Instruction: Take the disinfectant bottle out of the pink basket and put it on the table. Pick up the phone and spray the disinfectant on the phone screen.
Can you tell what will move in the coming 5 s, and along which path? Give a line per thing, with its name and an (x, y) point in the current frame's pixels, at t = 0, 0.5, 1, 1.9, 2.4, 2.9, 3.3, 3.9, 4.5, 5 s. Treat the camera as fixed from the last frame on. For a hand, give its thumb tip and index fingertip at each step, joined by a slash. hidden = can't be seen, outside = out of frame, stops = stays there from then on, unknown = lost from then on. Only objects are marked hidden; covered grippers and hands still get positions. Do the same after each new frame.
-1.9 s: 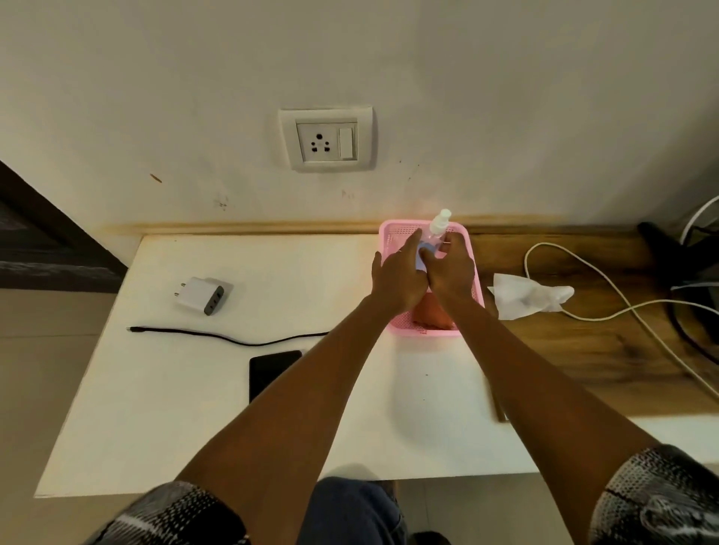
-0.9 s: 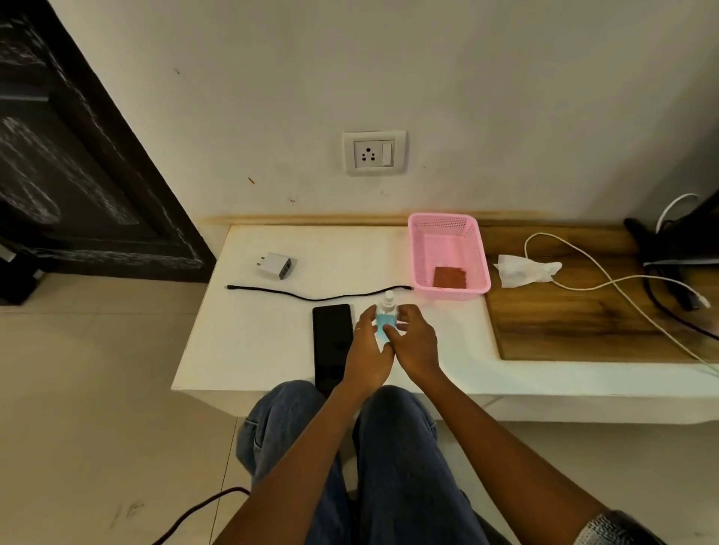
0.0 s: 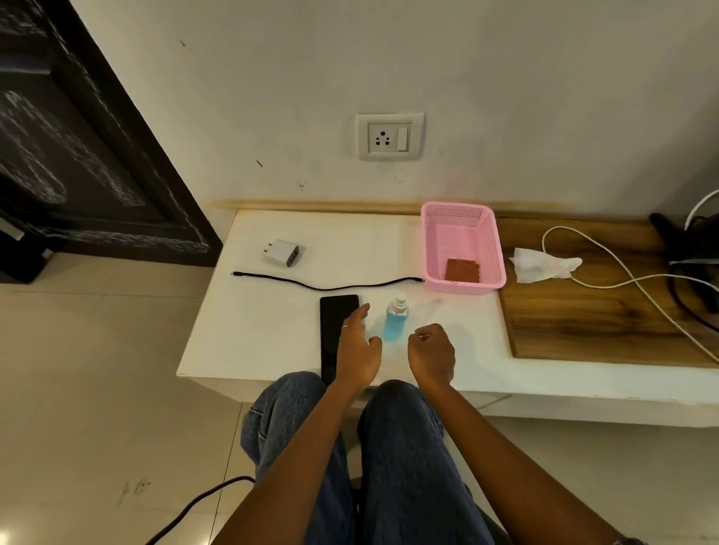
clear spray bottle with blue liquid: (395, 319) (395, 319) (395, 319) (395, 319) (395, 319) (406, 314) (432, 316) (420, 342) (416, 317) (408, 339)
black smartphone: (335, 335) (344, 336) (345, 325) (356, 298) (344, 305) (334, 309) (346, 309) (353, 308) (383, 312) (379, 310)
left hand: (374, 336)/(366, 304) (330, 341)/(311, 322) (327, 301)/(334, 302) (359, 292)/(372, 296) (355, 302)/(360, 295) (345, 305)/(350, 296) (355, 306)/(362, 299) (359, 309)/(377, 310) (343, 287)/(392, 300) (336, 286)/(389, 301)
right hand: (418, 332)/(425, 332) (355, 346)/(367, 331) (366, 328)/(362, 316) (388, 318)/(385, 291) (404, 321)/(415, 298) (391, 310)/(410, 292) (415, 300)/(444, 266) (410, 314)/(407, 259) (384, 291)/(386, 249) (373, 314)/(375, 269)

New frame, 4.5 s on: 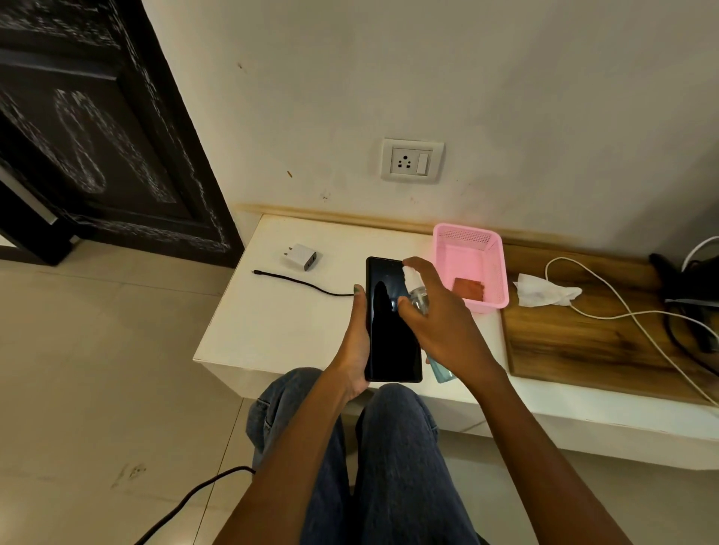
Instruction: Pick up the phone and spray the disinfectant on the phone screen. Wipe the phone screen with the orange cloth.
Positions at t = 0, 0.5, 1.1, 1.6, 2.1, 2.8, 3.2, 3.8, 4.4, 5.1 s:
clear spray bottle with blue liquid: (425, 318) (417, 336) (396, 387) (441, 305) (426, 327) (426, 334) (426, 334) (426, 334) (426, 334) hidden
black smartphone: (391, 319) (387, 317) (386, 314) (383, 322) (375, 320) (380, 322) (385, 319) (386, 315) (385, 323) (393, 343)
small orange cloth: (469, 290) (469, 290) (469, 290) (469, 290) (469, 290) (469, 290) (469, 290) (466, 289) (464, 289) (402, 328)
left hand: (361, 288)/(402, 306) (354, 286)/(400, 305) (351, 288)/(405, 333) (344, 294)/(398, 308) (338, 293)/(389, 306) (349, 296)/(397, 309) (354, 293)/(401, 307) (352, 289)/(400, 301) (349, 294)/(407, 308) (350, 304)/(414, 316)
right hand: (398, 293)/(403, 256) (387, 312)/(392, 273) (359, 350)/(361, 310) (434, 268)/(456, 232) (413, 319)/(428, 303) (445, 330)/(452, 305) (470, 272)/(471, 281) (460, 274)/(466, 282) (476, 276)/(473, 270) (412, 357)/(398, 331)

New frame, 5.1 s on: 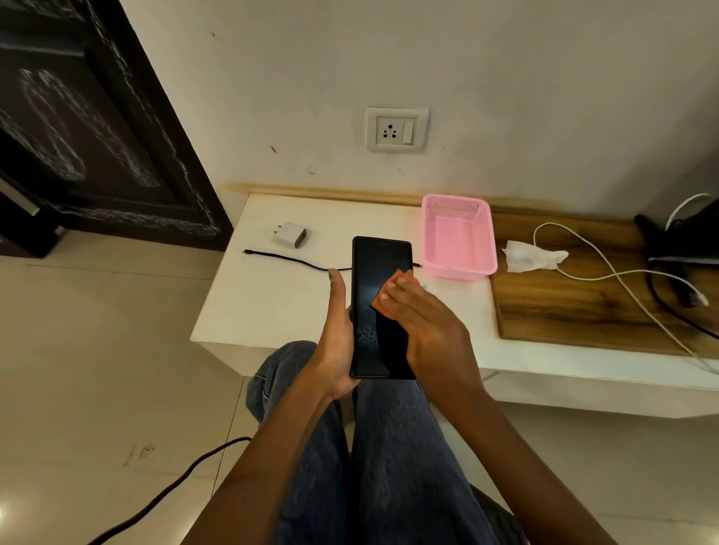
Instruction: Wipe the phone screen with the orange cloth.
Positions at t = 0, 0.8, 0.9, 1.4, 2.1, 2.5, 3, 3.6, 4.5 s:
black smartphone: (382, 308) (395, 315) (392, 314) (395, 321) (394, 320) (404, 322) (409, 327) (412, 334) (401, 327)
small orange cloth: (391, 293) (405, 265) (393, 265) (388, 262) (385, 279) (396, 260) (397, 257) (394, 260) (421, 272)
left hand: (339, 271)/(402, 281) (363, 286)/(414, 299) (364, 287)/(411, 297) (372, 293)/(413, 298) (368, 289)/(404, 288) (377, 294)/(420, 302) (383, 298)/(426, 310) (390, 303)/(422, 306) (373, 297)/(420, 305)
right hand: (402, 321)/(387, 296) (422, 305)/(400, 270) (405, 305)/(385, 274) (393, 294)/(382, 270) (389, 307)/(376, 286) (399, 292)/(388, 270) (399, 285)/(390, 264) (401, 290)/(387, 269) (420, 308)/(420, 273)

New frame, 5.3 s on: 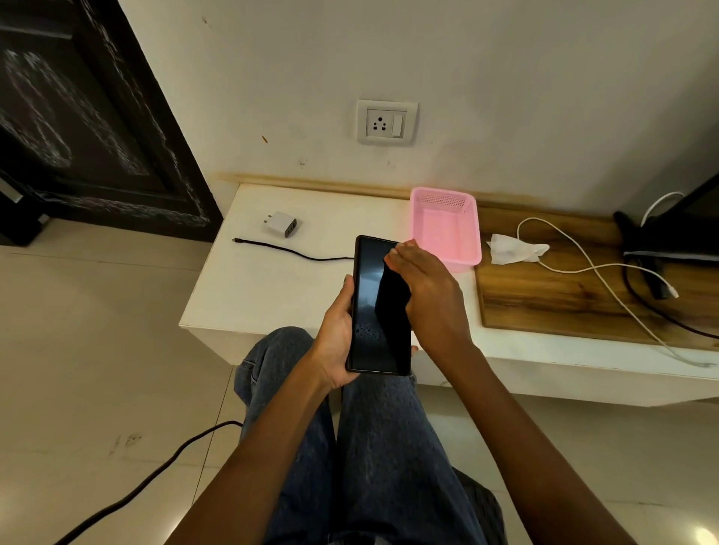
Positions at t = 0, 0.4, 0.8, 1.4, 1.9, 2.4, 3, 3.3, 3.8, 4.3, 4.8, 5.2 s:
black smartphone: (381, 306) (379, 300) (371, 300) (366, 296) (366, 293) (359, 291) (348, 286) (355, 281) (348, 279) (361, 283) (369, 290) (370, 291)
small orange cloth: (400, 254) (395, 283) (385, 282) (381, 272) (385, 276) (385, 319) (380, 327) (365, 323) (385, 322) (359, 324) (362, 291) (368, 310)
left hand: (354, 278)/(399, 287) (350, 275)/(397, 284) (342, 275)/(390, 285) (337, 272)/(384, 281) (336, 268)/(384, 278) (328, 268)/(387, 284) (317, 263)/(377, 277) (325, 257)/(383, 274) (316, 255)/(374, 266) (328, 263)/(386, 279) (340, 266)/(389, 280) (342, 271)/(394, 286)
right hand: (408, 292)/(397, 257) (409, 325)/(395, 289) (408, 330)/(385, 288) (403, 316)/(380, 278) (409, 327)/(384, 285) (393, 369)/(382, 328) (397, 381)/(375, 340) (380, 358)/(359, 336) (385, 381)/(380, 335) (374, 352)/(352, 331) (393, 326)/(376, 293) (384, 354)/(364, 321)

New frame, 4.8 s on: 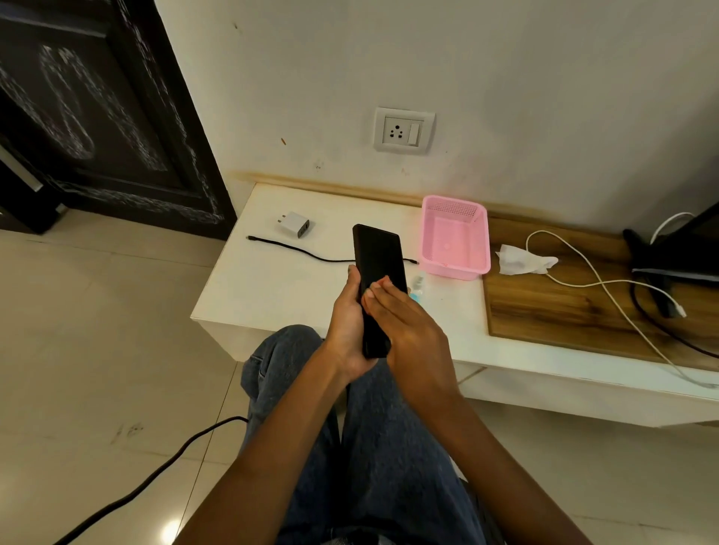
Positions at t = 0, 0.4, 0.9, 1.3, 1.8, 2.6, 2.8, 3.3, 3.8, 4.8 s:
black smartphone: (382, 290) (383, 291) (382, 307) (380, 301) (378, 305) (394, 314) (396, 318) (395, 322) (395, 318) (393, 314)
small orange cloth: (376, 291) (380, 309) (376, 300) (378, 321) (378, 295) (405, 258) (405, 258) (385, 257) (394, 255) (378, 247)
left hand: (356, 266)/(402, 281) (357, 270)/(406, 288) (360, 282)/(402, 293) (355, 280)/(402, 297) (353, 283)/(395, 293) (367, 289)/(411, 298) (369, 292)/(413, 302) (374, 294)/(415, 303) (374, 290)/(413, 297) (373, 288)/(410, 291)
right hand: (405, 327)/(389, 293) (394, 354)/(376, 320) (391, 336)/(372, 308) (386, 369)/(376, 336) (392, 333)/(374, 303) (407, 295)/(398, 258) (409, 289)/(398, 251) (388, 287)/(377, 255) (389, 286)/(383, 257) (387, 285)/(371, 255)

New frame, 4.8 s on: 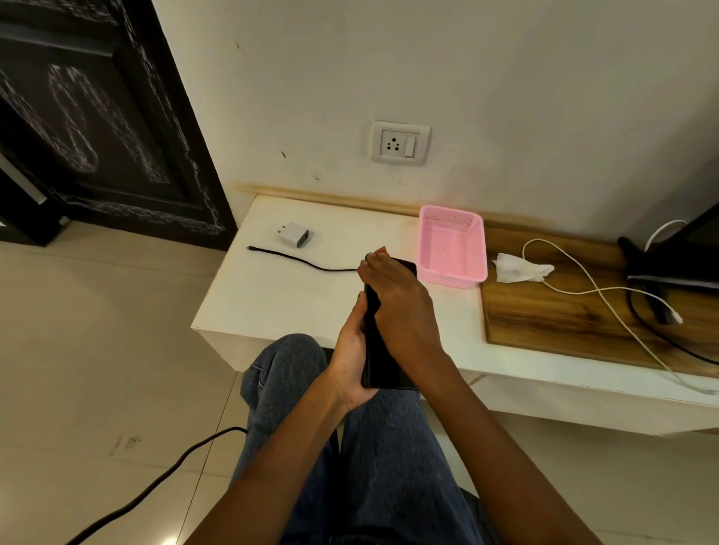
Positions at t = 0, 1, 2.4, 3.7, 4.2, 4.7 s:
black smartphone: (390, 321) (374, 316) (364, 309) (374, 302) (390, 324) (389, 327)
small orange cloth: (375, 256) (388, 289) (395, 348) (369, 326) (374, 280) (398, 286)
left hand: (370, 296)/(406, 298) (346, 293)/(388, 300) (335, 287)/(388, 294) (344, 282)/(396, 299) (365, 296)/(406, 302) (362, 299)/(408, 308)
right hand: (384, 292)/(369, 263) (405, 332)/(386, 294) (409, 411)/(385, 367) (381, 356)/(360, 326) (389, 301)/(374, 273) (404, 270)/(398, 243)

